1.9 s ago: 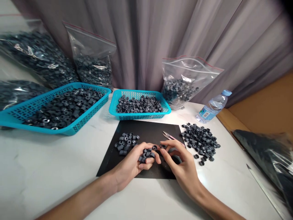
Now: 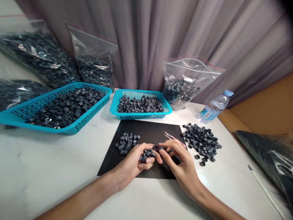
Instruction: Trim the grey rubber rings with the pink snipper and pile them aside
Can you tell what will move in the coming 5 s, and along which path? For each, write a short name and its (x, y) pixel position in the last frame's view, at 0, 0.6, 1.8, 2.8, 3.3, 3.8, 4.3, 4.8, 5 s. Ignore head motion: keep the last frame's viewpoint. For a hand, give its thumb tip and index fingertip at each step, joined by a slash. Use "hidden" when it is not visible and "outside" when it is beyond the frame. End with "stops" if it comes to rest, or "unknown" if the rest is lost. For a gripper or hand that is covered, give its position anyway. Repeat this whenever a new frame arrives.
left hand: (152, 146)/(156, 152) (152, 147)/(154, 151) (153, 146)/(155, 152) (154, 146)/(157, 150) (154, 146)/(157, 147) stops

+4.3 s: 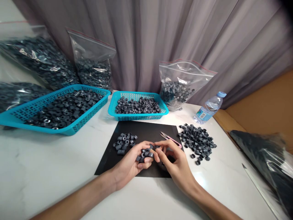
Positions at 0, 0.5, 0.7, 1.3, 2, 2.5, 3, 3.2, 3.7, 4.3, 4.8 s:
right hand: (159, 150)/(155, 146) (159, 150)/(155, 147) (159, 151)/(155, 146) (160, 151)/(159, 145) (160, 150)/(161, 151) (161, 150)/(161, 147) (160, 149)/(160, 149) (159, 151)/(160, 148) (162, 150)/(164, 142) (162, 149)/(166, 141) (160, 150)/(161, 146)

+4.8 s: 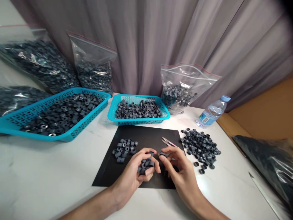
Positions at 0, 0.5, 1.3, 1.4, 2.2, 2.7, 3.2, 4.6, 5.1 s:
handful of grey rubber rings: (146, 166) (146, 166) (147, 164) (147, 163) (148, 166) (148, 165) (149, 165) (154, 172) (146, 168)
single grey rubber ring: (163, 154) (161, 153) (161, 154) (162, 154) (162, 155) (159, 158) hidden hidden hidden
left hand: (152, 155)/(155, 153) (152, 155)/(156, 154) (151, 152)/(158, 157) (150, 151)/(158, 157) (151, 153)/(158, 153) (148, 148)/(159, 154) (149, 147)/(161, 152) (160, 153)/(162, 170) (153, 152)/(156, 166)
right hand: (163, 158)/(163, 153) (162, 158)/(160, 156) (164, 158)/(160, 152) (165, 158)/(161, 152) (167, 159)/(164, 156) (164, 160)/(161, 160) (167, 159)/(159, 154) (164, 162)/(163, 164) (168, 160)/(164, 158)

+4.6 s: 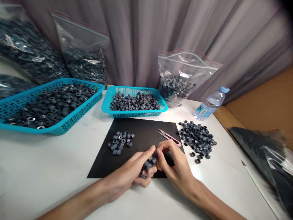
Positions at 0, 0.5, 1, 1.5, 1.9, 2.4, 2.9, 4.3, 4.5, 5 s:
handful of grey rubber rings: (149, 164) (141, 160) (142, 161) (144, 161) (145, 159) (145, 159) (146, 158) (143, 157) stops
left hand: (156, 144)/(158, 162) (149, 144)/(151, 158) (150, 143)/(153, 156) (154, 144)/(158, 155) (150, 140)/(158, 152) (151, 144)/(156, 149) (150, 165)/(159, 150) (147, 147)/(154, 147) (147, 148)/(153, 147) (147, 143)/(157, 146)
right hand: (160, 154)/(159, 155) (163, 151)/(160, 149) (161, 150)/(158, 148) (157, 155)/(155, 151) (159, 151)/(158, 148) (160, 150)/(160, 148) (157, 152)/(153, 151) (160, 151)/(158, 148) (159, 153)/(154, 150) (163, 148)/(156, 145)

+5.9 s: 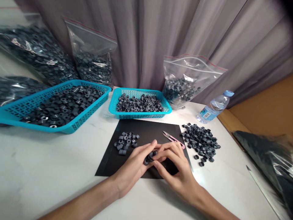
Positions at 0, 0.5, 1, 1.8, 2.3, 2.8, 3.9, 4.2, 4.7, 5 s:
handful of grey rubber rings: (150, 158) (149, 158) (149, 157) (153, 164) (152, 163) (152, 154) (149, 155) (149, 155) (148, 154) (148, 153)
single grey rubber ring: hidden hidden (156, 154) (160, 151) (163, 149) hidden (164, 144) stops
left hand: (156, 142)/(163, 145) (150, 139)/(164, 145) (155, 142)/(162, 148) (159, 142)/(165, 155) (162, 147)/(164, 161) (165, 155)/(166, 151) (160, 149)/(163, 150) (159, 147)/(164, 151) (154, 141)/(162, 146) (152, 148)/(160, 146)
right hand: (158, 163)/(155, 162) (156, 166)/(153, 164) (160, 159)/(155, 153) (160, 156)/(154, 155) (166, 150)/(164, 150) (170, 147)/(169, 145) (166, 149)/(164, 143) (166, 148)/(164, 143) (168, 147)/(167, 143) (166, 147)/(165, 143)

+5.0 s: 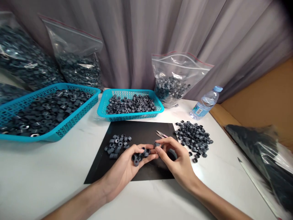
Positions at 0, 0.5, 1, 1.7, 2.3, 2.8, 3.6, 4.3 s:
single grey rubber ring: (157, 145) (156, 147) (159, 145) (156, 148) (154, 149) (153, 149) (151, 150) (154, 150)
left hand: (144, 151)/(151, 149) (144, 149)/(149, 147) (145, 145)/(152, 146) (146, 152)/(151, 146) (148, 151)/(150, 147) (149, 150)/(153, 146) (150, 152)/(153, 147) (145, 148)/(151, 149)
right hand: (158, 149)/(157, 145) (158, 150)/(156, 146) (162, 149)/(159, 144) (161, 154)/(156, 148) (159, 153)/(152, 149) (158, 151)/(151, 147) (156, 152)/(154, 152) (158, 149)/(154, 149)

